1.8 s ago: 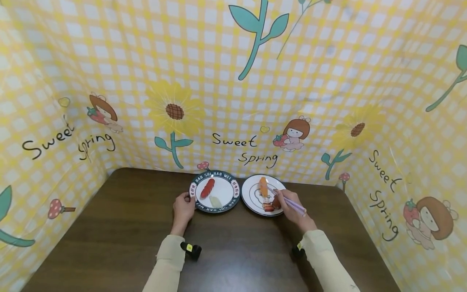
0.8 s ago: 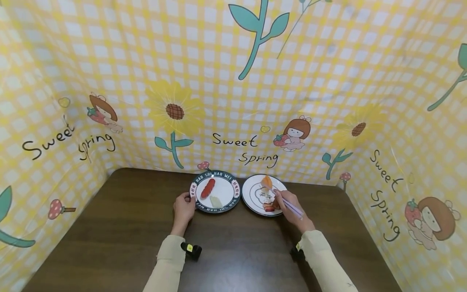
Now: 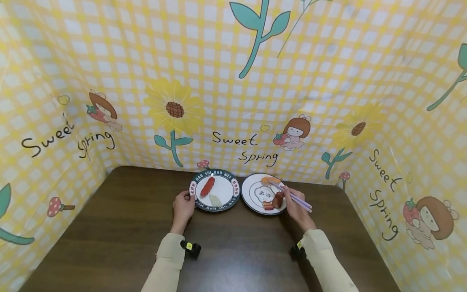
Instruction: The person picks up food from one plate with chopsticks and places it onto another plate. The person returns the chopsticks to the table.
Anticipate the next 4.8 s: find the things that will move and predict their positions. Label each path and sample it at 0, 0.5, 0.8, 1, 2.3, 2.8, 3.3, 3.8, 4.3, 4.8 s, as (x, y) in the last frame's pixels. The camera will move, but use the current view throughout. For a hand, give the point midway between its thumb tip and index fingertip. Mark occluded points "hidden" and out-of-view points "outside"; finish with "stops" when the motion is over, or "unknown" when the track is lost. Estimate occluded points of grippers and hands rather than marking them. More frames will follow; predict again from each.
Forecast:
purple chopsticks: (291, 196) (295, 191) (297, 188) (299, 188) (286, 200) (284, 207) stops
orange food piece: (270, 181) (269, 182) (269, 181) (268, 181) (262, 189) (263, 188) (265, 187) (265, 184) stops
right hand: (273, 191) (278, 183) (281, 180) (282, 180) (267, 197) (263, 201) (266, 200) (266, 199) (264, 197) (262, 197)

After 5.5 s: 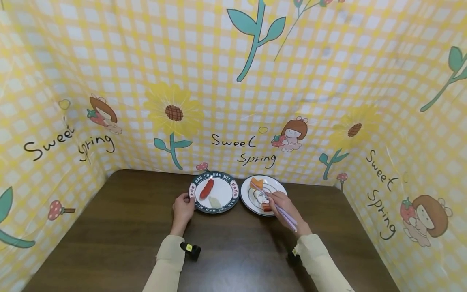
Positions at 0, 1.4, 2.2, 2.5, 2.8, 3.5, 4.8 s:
purple chopsticks: (278, 208) (251, 202) (241, 196) (240, 195) (241, 194) (247, 191) (268, 190)
orange food piece: (257, 184) (231, 186) (222, 186) (222, 185) (220, 184) (222, 188) (222, 188)
right hand: (259, 196) (233, 195) (226, 193) (225, 192) (224, 191) (230, 185) (250, 182)

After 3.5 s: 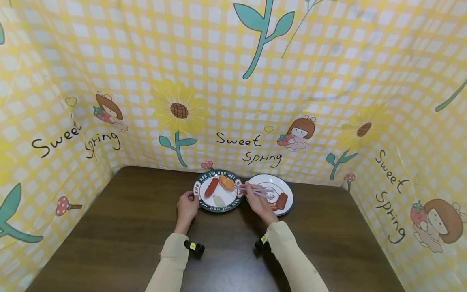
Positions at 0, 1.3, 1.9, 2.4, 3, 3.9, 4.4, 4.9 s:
purple chopsticks: (252, 191) (273, 190) (304, 204) (310, 208) (298, 213) (293, 215) (291, 214) (287, 214)
brown meat piece: (282, 201) (282, 201) (282, 201) (282, 201) (279, 198) (278, 194) (275, 190) (269, 190)
right hand: (235, 184) (254, 181) (283, 194) (292, 199) (281, 208) (275, 203) (273, 200) (267, 200)

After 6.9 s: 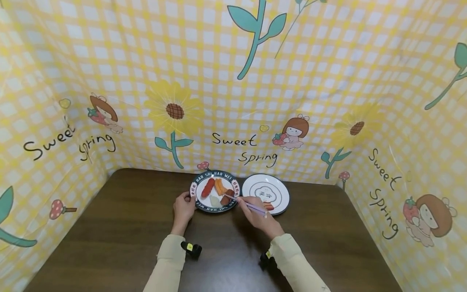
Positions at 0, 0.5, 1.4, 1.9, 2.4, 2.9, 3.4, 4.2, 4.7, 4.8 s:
purple chopsticks: (247, 204) (252, 205) (270, 206) (301, 207) (301, 209) (293, 212) (289, 216) stops
striped pork belly piece: (269, 207) (269, 207) (269, 207) (269, 207) (268, 206) (268, 205) (265, 206) (265, 201) stops
right hand: (231, 203) (234, 203) (249, 199) (279, 200) (279, 205) (273, 208) (269, 211) (267, 209) stops

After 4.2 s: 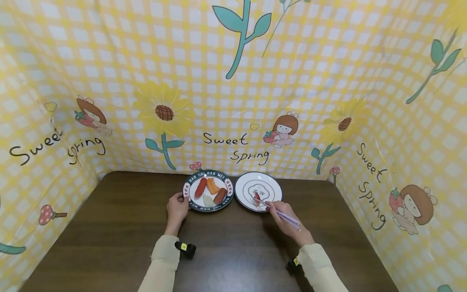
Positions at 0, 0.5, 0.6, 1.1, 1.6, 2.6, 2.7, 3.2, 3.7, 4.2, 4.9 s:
purple chopsticks: (279, 213) (278, 213) (278, 213) (277, 210) (276, 208) (266, 207) (264, 207) (255, 205) (243, 201) (230, 200) (227, 200)
striped pork belly piece: (258, 198) (256, 196) (256, 196) (256, 193) (253, 191) (242, 189) (241, 189) (231, 188) (222, 187) (210, 191) (208, 191)
right hand: (260, 206) (259, 205) (258, 205) (258, 201) (257, 200) (246, 198) (245, 198) (237, 198) (226, 196) (211, 198) (210, 197)

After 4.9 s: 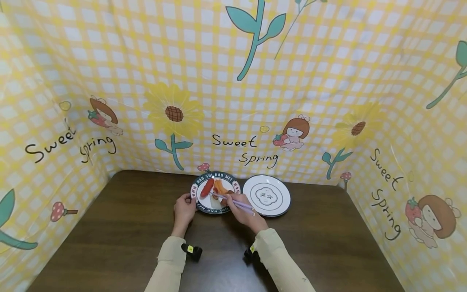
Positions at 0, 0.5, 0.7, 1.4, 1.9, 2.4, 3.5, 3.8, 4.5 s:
purple chopsticks: (235, 203) (236, 200) (238, 200) (239, 201) (243, 198) (259, 197) (303, 196) (306, 203) (301, 204)
right hand: (217, 199) (219, 198) (223, 198) (221, 197) (226, 196) (240, 185) (295, 202) (300, 211) (298, 211)

